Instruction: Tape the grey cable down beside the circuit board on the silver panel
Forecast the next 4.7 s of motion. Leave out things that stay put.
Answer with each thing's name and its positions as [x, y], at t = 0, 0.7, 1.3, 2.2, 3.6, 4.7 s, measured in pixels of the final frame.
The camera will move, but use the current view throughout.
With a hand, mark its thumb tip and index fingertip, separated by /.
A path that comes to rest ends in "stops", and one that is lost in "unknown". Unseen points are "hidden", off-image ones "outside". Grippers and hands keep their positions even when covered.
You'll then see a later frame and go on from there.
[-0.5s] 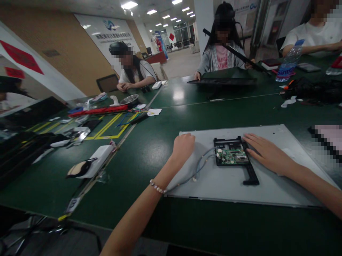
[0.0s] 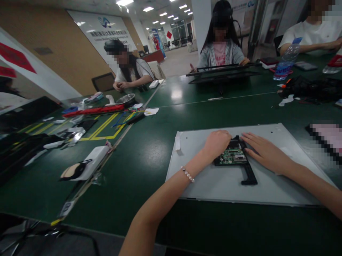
long white tape strip: [177, 144] [177, 144] [177, 144] [178, 139] [198, 166] [198, 168]
left hand: [194, 142]/[194, 144] [195, 143]/[199, 142] [197, 142]/[201, 141] [145, 145]/[148, 137] [161, 162]/[165, 162] [164, 167]/[165, 167]
right hand: [211, 154]/[205, 141] [212, 155]/[202, 148] [212, 155]/[202, 148] [213, 157]/[203, 149] [175, 195]/[166, 184] [177, 194]/[166, 183]

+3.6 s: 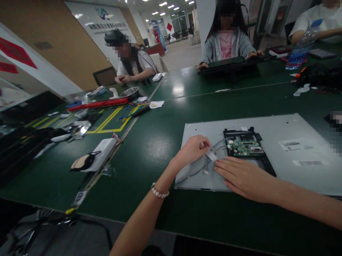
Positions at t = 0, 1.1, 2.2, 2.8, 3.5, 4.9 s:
long white tape strip: [212, 156] [212, 158] [214, 158] [214, 159] [213, 160] [220, 164]
left hand: [172, 152]/[176, 152] [176, 157]/[177, 156] [175, 154]/[176, 156] [178, 159]/[177, 156] [179, 158]/[178, 159] [186, 155]/[184, 155]

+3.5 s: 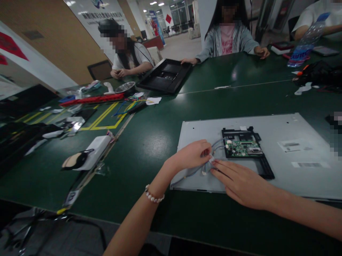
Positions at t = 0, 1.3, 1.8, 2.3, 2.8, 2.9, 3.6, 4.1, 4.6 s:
silver metal panel: [256, 156] [256, 156] [256, 157] [223, 156] [201, 152] [195, 152] [177, 145] [167, 142] [166, 142]
circuit board in black bracket: [242, 145] [242, 145] [241, 145] [211, 143] [190, 140] [185, 140] [169, 136] [160, 134] [155, 124]
long white tape strip: [211, 161] [219, 167] [198, 160] [179, 153] [161, 149] [157, 148] [144, 144] [136, 141] [138, 137]
short white tape piece: [243, 128] [243, 128] [242, 128] [215, 128] [197, 126] [193, 126] [177, 124] hidden hidden
grey cable: [202, 167] hidden hidden [173, 161] [155, 156] [151, 155] [137, 149] [128, 147] [129, 143]
left hand: [176, 159]/[175, 160] [183, 157]/[182, 157] [192, 164]/[192, 156] [194, 164]/[193, 149] [202, 172]/[197, 153] [202, 171]/[196, 153] [185, 168]/[180, 147] [170, 165]/[168, 145] [139, 140]/[134, 135]

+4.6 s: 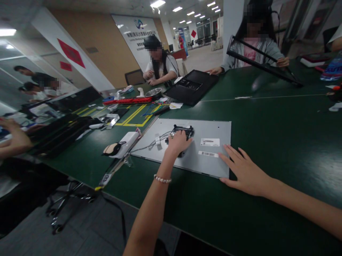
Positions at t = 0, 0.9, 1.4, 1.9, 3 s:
long white tape strip: [158, 140] [158, 140] [156, 135] [162, 120] [174, 117]
left hand: [158, 141]/[154, 136] [151, 130]/[149, 130] [129, 132]/[126, 131] [130, 117]/[131, 117] [140, 122]/[142, 117]

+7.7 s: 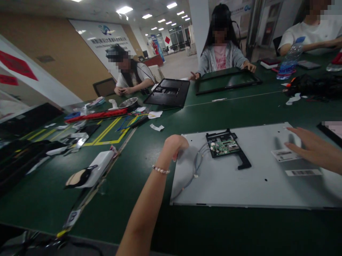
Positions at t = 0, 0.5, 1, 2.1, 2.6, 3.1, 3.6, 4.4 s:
silver metal panel: [247, 166] [256, 168] stops
circuit board in black bracket: [223, 145] [231, 146] [233, 147] [255, 157] [251, 157] stops
short white tape piece: [161, 127] [161, 127] [161, 127] [161, 127] [161, 127] [161, 126] [161, 124] [191, 123]
grey cable: [196, 167] [205, 171] [219, 177] [219, 177] [217, 179] [214, 177] stops
left hand: [157, 152]/[155, 153] [163, 155]/[160, 157] [164, 147]/[160, 149] [208, 174]/[207, 139] [204, 167]/[202, 138] [133, 131]/[132, 128] [128, 131]/[129, 132] [154, 127]/[157, 127]

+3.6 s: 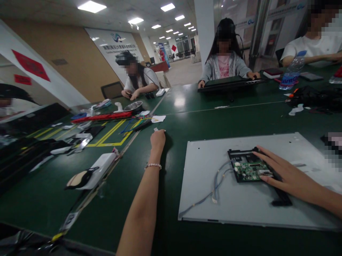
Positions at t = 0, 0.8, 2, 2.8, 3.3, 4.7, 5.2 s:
long white tape strip: [156, 129] [156, 129] [156, 129] [156, 129] hidden [227, 181] [226, 181]
short white tape piece: [164, 130] [194, 130] hidden [250, 148] stops
left hand: [131, 136]/[132, 136] [157, 133]/[160, 133] [214, 153]/[211, 155] [182, 131]/[183, 128] [136, 139]/[134, 138] [195, 180]/[190, 179] [181, 168]/[185, 166]

